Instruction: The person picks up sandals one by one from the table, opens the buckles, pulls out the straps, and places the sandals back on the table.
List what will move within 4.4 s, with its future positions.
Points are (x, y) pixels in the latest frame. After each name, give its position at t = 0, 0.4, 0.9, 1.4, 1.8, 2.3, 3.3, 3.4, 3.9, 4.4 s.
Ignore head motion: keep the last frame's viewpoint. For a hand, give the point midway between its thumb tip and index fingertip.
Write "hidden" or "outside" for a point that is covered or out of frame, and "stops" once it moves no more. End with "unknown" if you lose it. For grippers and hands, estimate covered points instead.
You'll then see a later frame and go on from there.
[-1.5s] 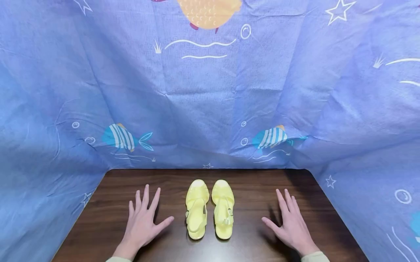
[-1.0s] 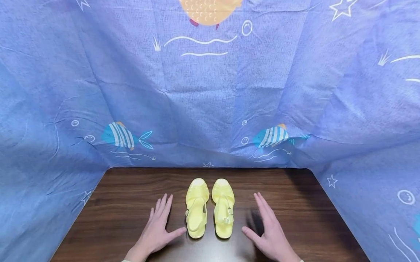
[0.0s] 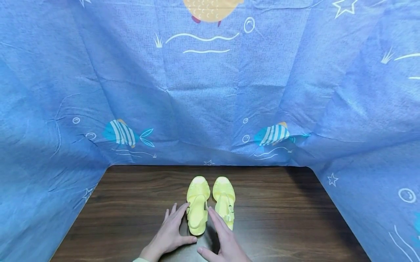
yellow sandal: (198, 205) (198, 205) (198, 205) (197, 208) (197, 216) (196, 227) stops
left hand: (193, 223) (193, 224) (193, 225) (193, 229) (193, 239) (192, 253) (185, 246) (183, 243) (189, 240) (188, 241)
right hand: (203, 229) (201, 225) (202, 221) (201, 226) (200, 237) (199, 249) (205, 252) (208, 249) (200, 239) (189, 238)

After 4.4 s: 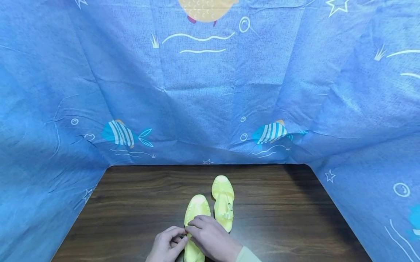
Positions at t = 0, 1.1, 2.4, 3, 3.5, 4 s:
left hand: (187, 239) (184, 243) (184, 245) (187, 245) (185, 245) (183, 248)
right hand: (188, 236) (185, 240) (186, 241) (189, 241) (187, 243) (190, 245)

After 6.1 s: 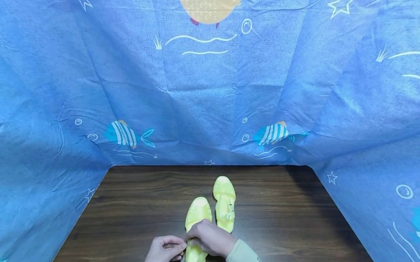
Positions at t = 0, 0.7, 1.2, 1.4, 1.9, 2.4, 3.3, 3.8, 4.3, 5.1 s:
right hand: (186, 248) (188, 253) (188, 250) (187, 250) (185, 249) (185, 250) (182, 242) (183, 242) (188, 239) (187, 241)

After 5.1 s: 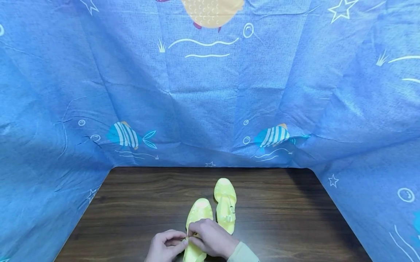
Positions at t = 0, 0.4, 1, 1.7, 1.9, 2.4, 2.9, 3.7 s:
right hand: (188, 242) (189, 243) (186, 241) (192, 233) (193, 234) (187, 242) (190, 238) (189, 249)

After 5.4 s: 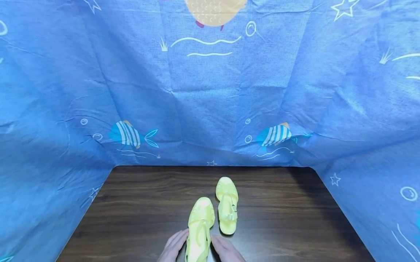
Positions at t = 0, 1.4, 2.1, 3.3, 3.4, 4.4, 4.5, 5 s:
yellow sandal: (199, 231) (197, 220) (195, 206) stops
left hand: (189, 249) (194, 240) (192, 225) (188, 232) (187, 236) (216, 247) (219, 246) (223, 233)
right hand: (207, 248) (195, 241) (198, 221) (203, 226) (202, 230) (226, 249) (229, 248) (237, 232)

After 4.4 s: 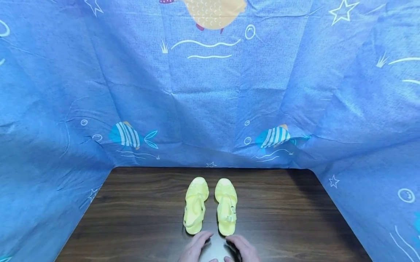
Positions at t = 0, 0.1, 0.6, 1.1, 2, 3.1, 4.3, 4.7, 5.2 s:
yellow sandal: (226, 207) (226, 207) (226, 207) (226, 207) (227, 207) (226, 223) (228, 227) stops
left hand: (215, 248) (218, 247) (222, 234) (221, 226) (224, 225) (225, 243) (224, 240) (238, 238) (230, 240)
right hand: (225, 250) (228, 249) (236, 233) (232, 225) (230, 225) (227, 242) (242, 238) (239, 246) (238, 246)

